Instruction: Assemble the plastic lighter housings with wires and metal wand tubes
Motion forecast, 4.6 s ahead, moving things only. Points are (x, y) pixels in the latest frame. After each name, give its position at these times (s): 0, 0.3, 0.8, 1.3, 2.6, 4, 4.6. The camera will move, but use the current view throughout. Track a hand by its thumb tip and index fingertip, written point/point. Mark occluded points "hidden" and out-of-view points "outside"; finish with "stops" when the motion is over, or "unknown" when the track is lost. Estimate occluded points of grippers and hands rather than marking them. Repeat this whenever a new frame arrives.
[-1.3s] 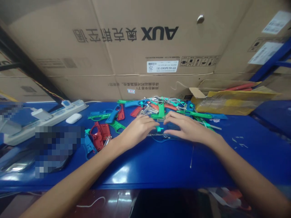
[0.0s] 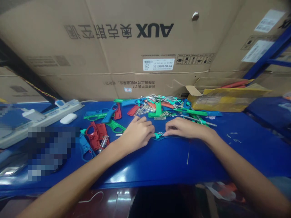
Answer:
right hand: (164, 135)/(170, 136) (164, 135)/(169, 136) (164, 135)/(170, 136) (164, 135)/(170, 137) (163, 137)/(167, 135) (159, 134)/(162, 134) (159, 133)/(161, 133)

